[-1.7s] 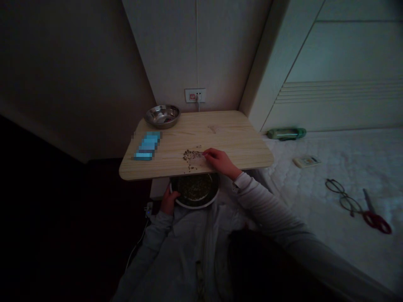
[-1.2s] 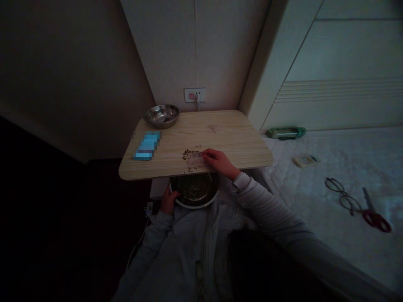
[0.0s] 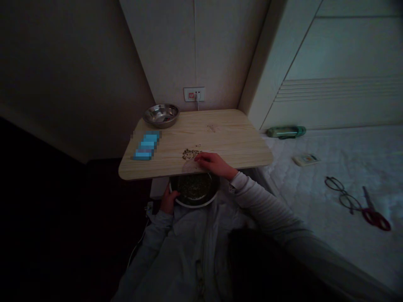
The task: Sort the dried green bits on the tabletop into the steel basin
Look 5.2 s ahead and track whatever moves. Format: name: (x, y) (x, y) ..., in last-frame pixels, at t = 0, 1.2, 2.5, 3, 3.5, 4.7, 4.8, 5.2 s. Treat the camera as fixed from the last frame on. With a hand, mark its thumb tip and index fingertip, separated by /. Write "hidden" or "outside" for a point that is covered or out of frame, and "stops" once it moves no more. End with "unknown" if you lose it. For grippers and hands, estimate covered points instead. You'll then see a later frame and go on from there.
clear plastic scraper: (190, 166) (190, 149) (181, 162) (180, 166) (181, 167) (187, 163) (187, 164) (187, 169)
dried green bits: (191, 154) (189, 155) (185, 163) (185, 168) (186, 168) (193, 157) stops
right hand: (199, 162)/(194, 162) (196, 151)/(192, 148) (190, 164)/(184, 162) (189, 166)/(184, 165) (191, 167)/(185, 165) (197, 166)/(191, 163) (197, 167)/(191, 164) (199, 171)/(192, 168)

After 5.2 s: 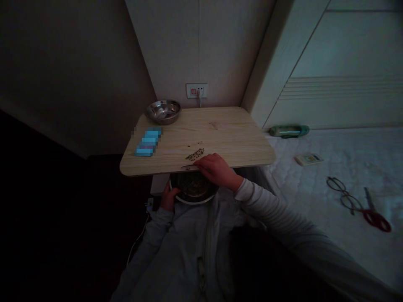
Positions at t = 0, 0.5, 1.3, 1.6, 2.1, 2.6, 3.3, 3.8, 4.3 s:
clear plastic scraper: (189, 166) (195, 160) (209, 138) (206, 144) (202, 147) (197, 153) (201, 140) (200, 139) (194, 141)
right hand: (201, 169)/(194, 165) (205, 163)/(199, 159) (217, 138)/(213, 136) (214, 144)/(210, 142) (210, 147)/(207, 145) (204, 152)/(200, 149) (211, 140)/(207, 137) (208, 138)/(204, 136) (204, 140)/(199, 138)

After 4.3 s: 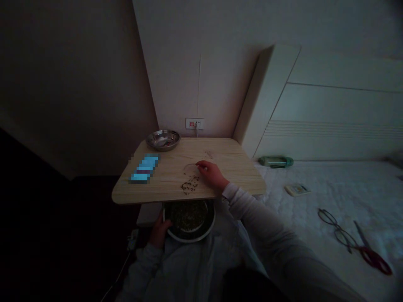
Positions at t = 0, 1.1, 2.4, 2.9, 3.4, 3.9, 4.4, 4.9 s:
clear plastic scraper: (191, 169) (192, 190) (204, 176) (209, 177) (208, 186) (207, 183) (207, 182) (205, 185)
right hand: (200, 168)/(195, 166) (202, 192)/(196, 189) (212, 177)/(208, 172) (217, 179)/(213, 175) (216, 186)/(212, 182) stops

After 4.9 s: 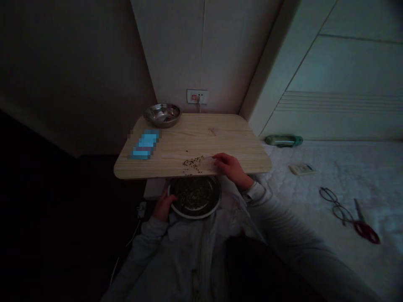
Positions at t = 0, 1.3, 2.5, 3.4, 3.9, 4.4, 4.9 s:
clear plastic scraper: (208, 163) (196, 162) (195, 165) (201, 153) (193, 168) (191, 142) (181, 163)
dried green bits: (193, 164) (192, 164) (192, 164) (192, 164) (189, 177) (191, 192) (188, 192)
right hand: (217, 163)/(212, 159) (203, 162)/(198, 158) (202, 167)/(197, 163) (209, 152)/(206, 149) (202, 167)/(198, 163) (199, 142)/(196, 139) (190, 158)/(185, 157)

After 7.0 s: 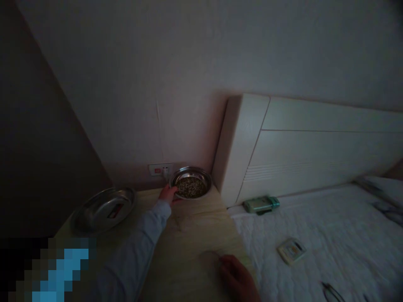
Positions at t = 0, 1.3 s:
steel basin: (191, 183) (200, 183)
dried green bits: (191, 187) (200, 187)
left hand: (179, 190)/(177, 185) (148, 205)/(149, 208)

